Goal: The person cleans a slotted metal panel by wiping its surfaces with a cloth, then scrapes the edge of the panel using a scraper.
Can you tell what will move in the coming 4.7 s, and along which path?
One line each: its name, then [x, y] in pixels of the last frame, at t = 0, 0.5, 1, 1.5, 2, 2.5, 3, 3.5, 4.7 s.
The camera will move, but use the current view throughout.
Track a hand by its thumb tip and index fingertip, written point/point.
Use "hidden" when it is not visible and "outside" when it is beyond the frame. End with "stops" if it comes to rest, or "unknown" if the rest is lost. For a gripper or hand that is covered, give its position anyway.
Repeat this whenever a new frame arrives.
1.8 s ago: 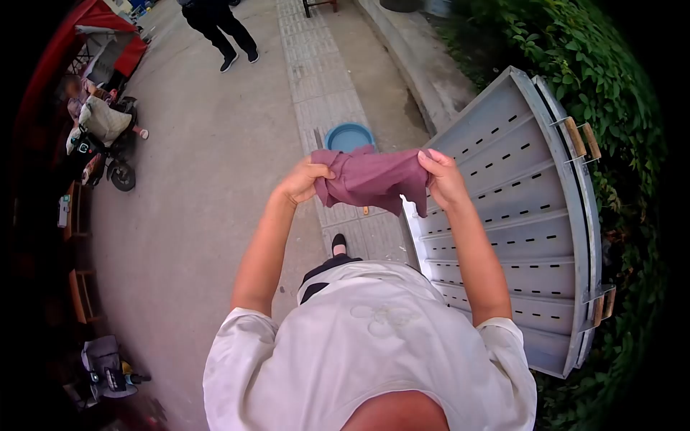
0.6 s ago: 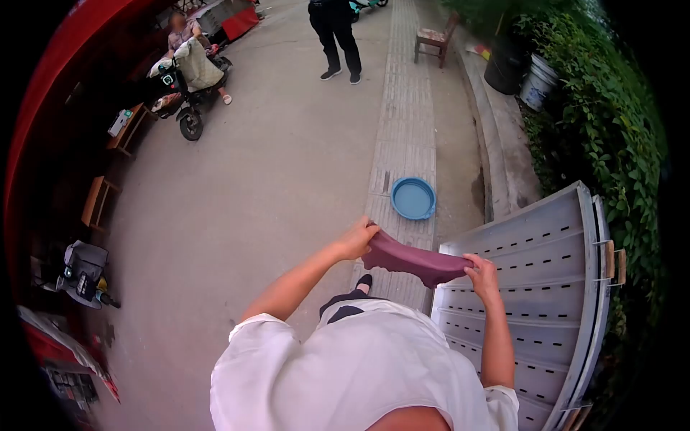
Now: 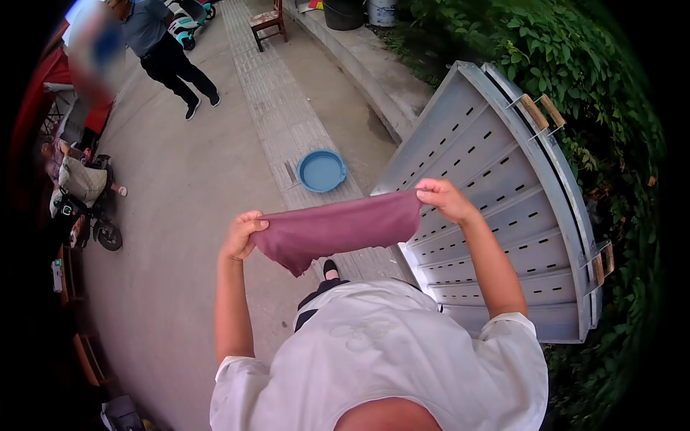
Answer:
mauve cleaning cloth: [337, 228] [351, 263] [349, 244] [357, 253] [355, 237] [419, 225] [412, 214] [475, 98] [438, 140]
left hand: [259, 219]/[268, 223] [309, 248]/[315, 249] [303, 246]/[301, 241] [326, 268]/[323, 255] [354, 238]/[356, 240] [391, 218]/[397, 211] [391, 199]/[413, 195] [488, 117]/[475, 102] [440, 146]/[438, 139]
right hand: [418, 190]/[413, 195] [384, 242]/[382, 240] [389, 247]/[389, 230] [401, 250]/[403, 245] [350, 254]/[352, 250] [407, 215]/[390, 210] [500, 174]/[512, 151] [532, 175]/[542, 154] [540, 172]/[540, 149]

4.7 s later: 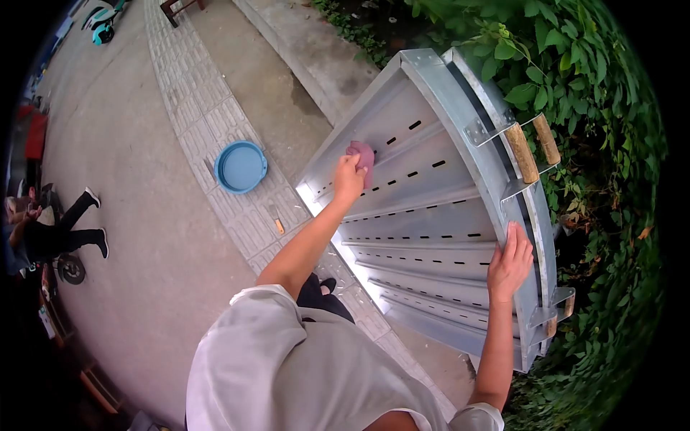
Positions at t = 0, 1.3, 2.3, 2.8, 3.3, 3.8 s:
mauve cleaning cloth: [361, 161] [399, 175] [403, 178] [393, 185] [402, 174] [411, 176]
left hand: [364, 170]/[361, 158] [409, 179]/[414, 139] [406, 177]/[413, 143] [395, 187]/[399, 164] [416, 141]/[410, 137] [416, 144]/[413, 131]

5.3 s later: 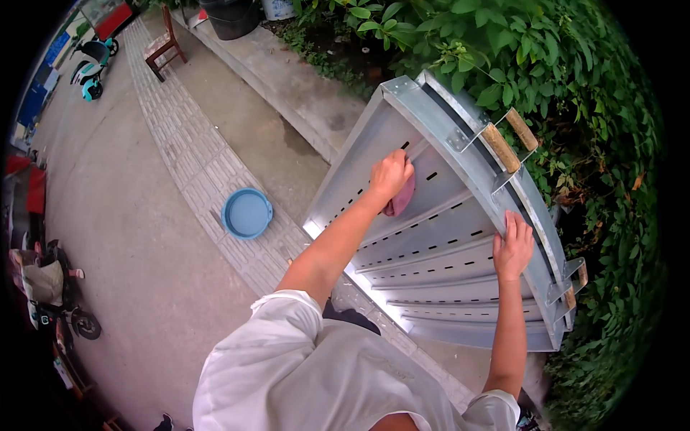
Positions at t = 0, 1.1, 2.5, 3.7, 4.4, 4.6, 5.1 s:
mauve cleaning cloth: [400, 193] [399, 191] [387, 314] [374, 351] [358, 279] [389, 193] [378, 260]
left hand: [408, 162]/[403, 156] [406, 161]/[402, 157] [379, 324]/[386, 314] [336, 352]/[340, 344] [376, 249]/[374, 237] [401, 200]/[398, 191] [379, 250]/[381, 252]
right hand: [502, 237]/[511, 211] [503, 236]/[511, 209] [462, 311]/[473, 290] [365, 367]/[356, 355] [523, 277]/[537, 257] [514, 272]/[531, 249] [512, 271]/[532, 248]

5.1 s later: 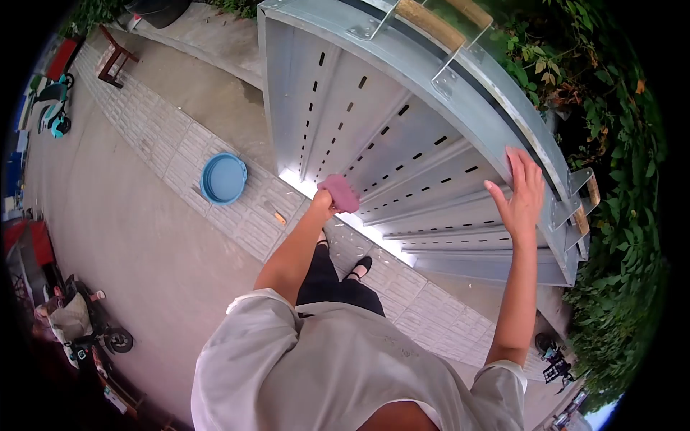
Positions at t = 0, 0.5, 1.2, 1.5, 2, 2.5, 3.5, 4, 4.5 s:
mauve cleaning cloth: [340, 193] [386, 242] [479, 193] [431, 178] [415, 201] [465, 183] [449, 277] [491, 276] [530, 283]
left hand: [337, 182]/[343, 183] [383, 249]/[385, 244] [353, 237]/[356, 220] [322, 267]/[325, 256] [331, 257]/[333, 247] [346, 261]/[349, 250] [365, 284]/[368, 275] [386, 291]/[389, 281] [384, 302]/[386, 293]
right hand: [489, 183]/[512, 150] [454, 252]/[476, 222] [473, 196]/[501, 179] [417, 182]/[439, 173] [427, 194]/[422, 189] [451, 198]/[465, 188] [460, 271]/[461, 265] [505, 270]/[511, 257] [543, 273]/[567, 257]

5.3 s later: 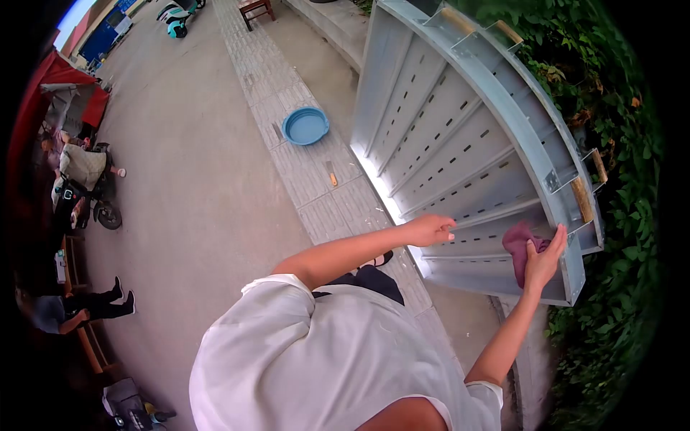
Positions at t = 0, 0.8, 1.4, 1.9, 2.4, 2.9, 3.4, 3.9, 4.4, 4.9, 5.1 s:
mauve cleaning cloth: [522, 249] [476, 347] [416, 362] [349, 401] [351, 391] [338, 376] [274, 330] [280, 342] [291, 335] [315, 290] [325, 261]
slotted metal panel with wooden handles: [458, 162] [408, 188] [332, 223] [289, 221] [273, 221] [288, 232] [284, 241] [286, 241] [278, 243] [282, 235] [281, 220]
left hand: [452, 237]/[453, 226] [461, 296]/[471, 279] [323, 329]/[337, 322] [204, 314]/[218, 312] [194, 302]/[196, 296] [199, 324]/[203, 313] [205, 338]/[205, 326] [205, 334]/[206, 320] [205, 330]/[198, 319] [196, 336]/[200, 326] [178, 337]/[180, 327]
right hand: [535, 242]/[562, 222] [491, 327]/[485, 322] [411, 353]/[426, 326] [336, 400]/[332, 375] [362, 377]/[344, 377] [347, 370]/[331, 365] [260, 345]/[268, 329] [262, 364]/[262, 352] [276, 353]/[284, 334] [302, 300]/[309, 284] [315, 271]/[322, 258]

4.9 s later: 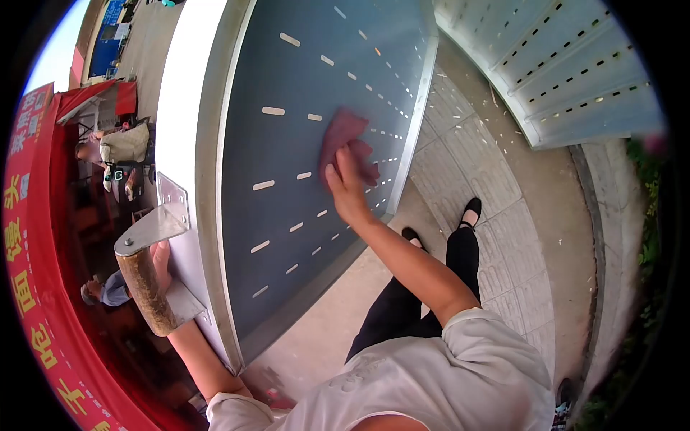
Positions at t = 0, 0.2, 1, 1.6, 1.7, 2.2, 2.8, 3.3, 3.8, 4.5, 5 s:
mauve cleaning cloth: [347, 149] [363, 112] [377, 175] [259, 261] [263, 260] outside hidden hidden hidden [425, 14] outside
slotted metal panel with wooden handles: [323, 113] [323, 92] [296, 140] [301, 155] [308, 152] [315, 102] [324, 47] [343, 109] [340, 74] outside outside
left hand: [156, 238]/[173, 227] [148, 247]/[160, 236] [140, 256]/[147, 248] [168, 225]/[168, 219] [172, 224]/[168, 214] [176, 238]/[179, 229] [202, 282]/[220, 277] [200, 307]/[230, 288] outside unknown
right hand: [328, 168]/[338, 141] [350, 128]/[359, 108] [370, 175]/[374, 172] [247, 329]/[229, 299] [250, 317]/[232, 305] outside outside outside outside outside outside

